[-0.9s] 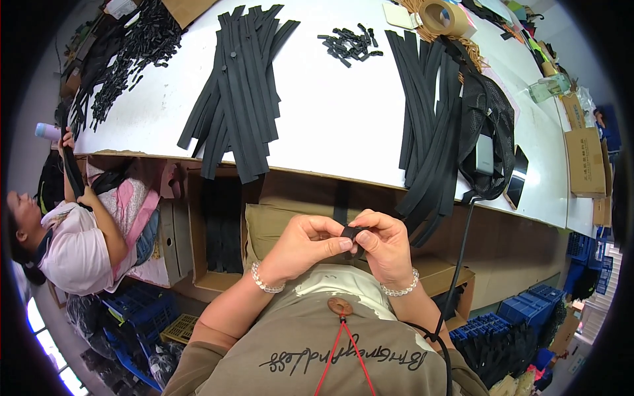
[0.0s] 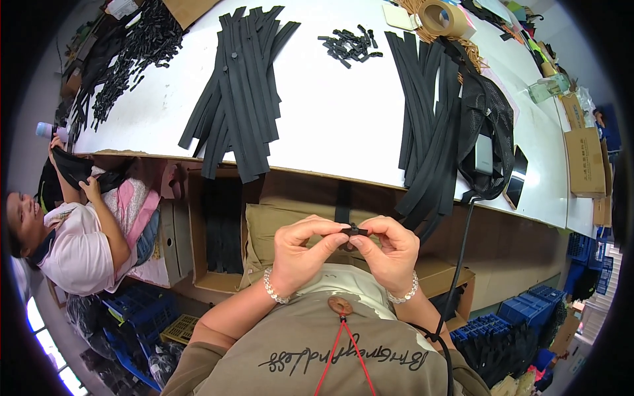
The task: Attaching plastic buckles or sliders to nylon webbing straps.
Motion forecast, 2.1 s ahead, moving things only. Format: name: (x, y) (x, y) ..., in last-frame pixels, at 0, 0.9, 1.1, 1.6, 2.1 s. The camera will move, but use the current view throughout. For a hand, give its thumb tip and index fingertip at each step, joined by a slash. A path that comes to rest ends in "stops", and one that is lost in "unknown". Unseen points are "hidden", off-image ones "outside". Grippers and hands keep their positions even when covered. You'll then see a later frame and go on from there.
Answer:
black zipper tape strap: (343, 212) (348, 218) (347, 218) (343, 226) (343, 219)
black slider with pull tab: (356, 231) (362, 227) (364, 231) (347, 216) (346, 190)
left hand: (343, 241)/(344, 228) (345, 246)/(344, 238) (345, 247)/(344, 238) (337, 223)/(336, 219) (337, 194)/(340, 195)
right hand: (355, 240)/(362, 236) (353, 249)/(354, 238) (354, 247)/(355, 241) (355, 223)/(357, 218) (354, 197)/(352, 194)

